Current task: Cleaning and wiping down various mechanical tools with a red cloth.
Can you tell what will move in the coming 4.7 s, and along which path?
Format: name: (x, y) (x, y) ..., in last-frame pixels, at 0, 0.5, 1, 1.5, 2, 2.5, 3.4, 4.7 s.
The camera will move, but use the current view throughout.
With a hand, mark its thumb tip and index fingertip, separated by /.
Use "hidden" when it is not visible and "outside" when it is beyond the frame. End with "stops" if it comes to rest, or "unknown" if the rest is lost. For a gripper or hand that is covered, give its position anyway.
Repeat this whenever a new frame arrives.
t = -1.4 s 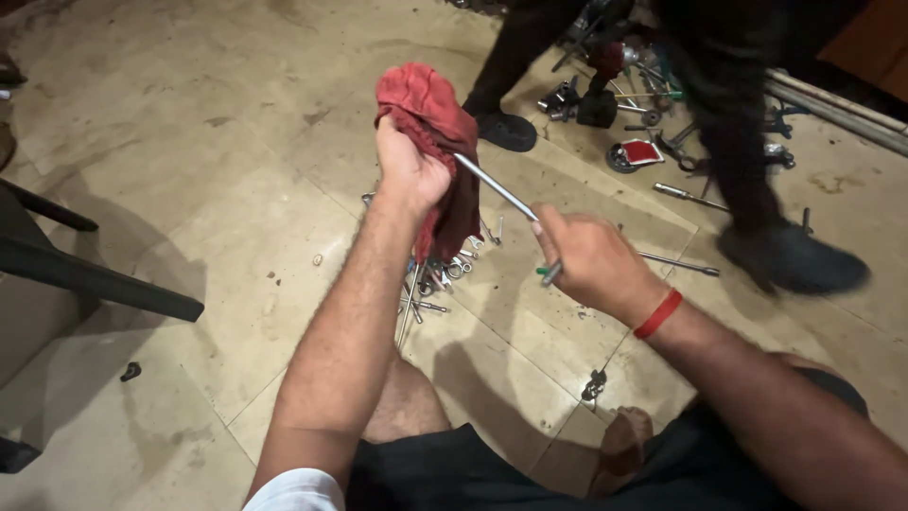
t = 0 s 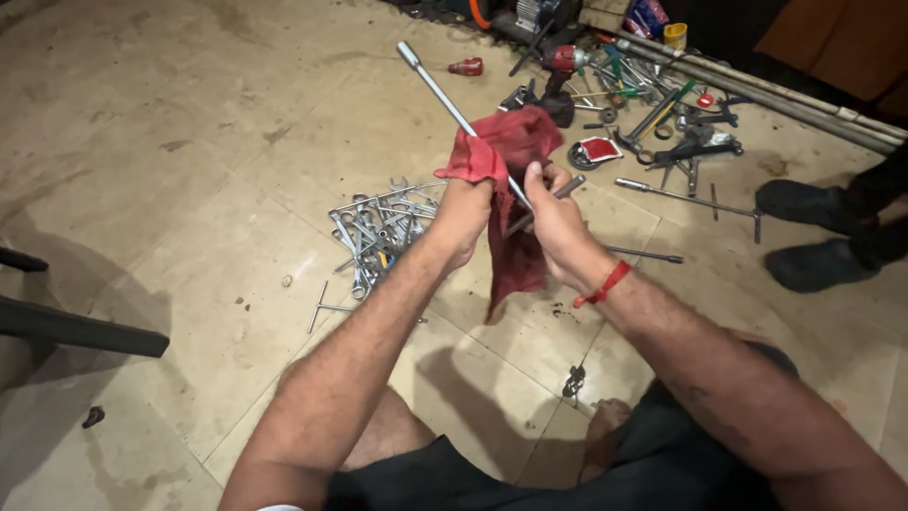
red cloth: (511, 185) (518, 226) (527, 284) (519, 264) (472, 229) (467, 222) (434, 203) (449, 211)
silver T-handle socket wrench: (475, 139) (470, 140) (543, 151) (554, 159) (548, 156) (543, 185) (510, 192) (536, 167)
left hand: (497, 174)/(508, 161) (520, 200)/(526, 192) (550, 260)/(550, 252) (527, 256)/(521, 250) (470, 187)/(479, 179) (461, 164)/(483, 180) (412, 138)/(417, 156) (440, 168)/(448, 186)
right hand: (534, 167)/(527, 173) (545, 152)/(557, 141) (550, 136)/(523, 147) (544, 143)/(543, 149) (566, 143)/(549, 144) (549, 167)/(519, 180) (533, 216)/(525, 202) (554, 177)/(554, 169)

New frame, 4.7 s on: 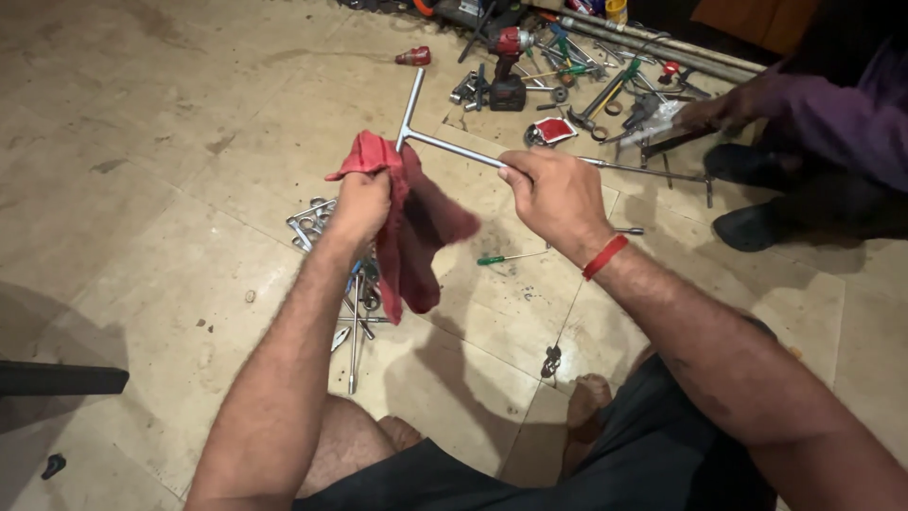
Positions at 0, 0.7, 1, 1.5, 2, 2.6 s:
red cloth: (404, 213) (410, 218) (394, 209) (366, 193) (359, 199) (390, 212)
silver T-handle socket wrench: (485, 160) (478, 154) (534, 126) (440, 284) hidden hidden
left hand: (390, 170)/(401, 187) (375, 144)/(396, 155) (346, 138)/(370, 150) (308, 144)/(355, 140) (310, 159)/(358, 150) (349, 167)/(388, 169)
right hand: (502, 171)/(502, 162) (501, 165)/(499, 161) (545, 145)/(545, 144) (452, 288)/(452, 292) (377, 304)/(382, 318) (540, 307)/(540, 301)

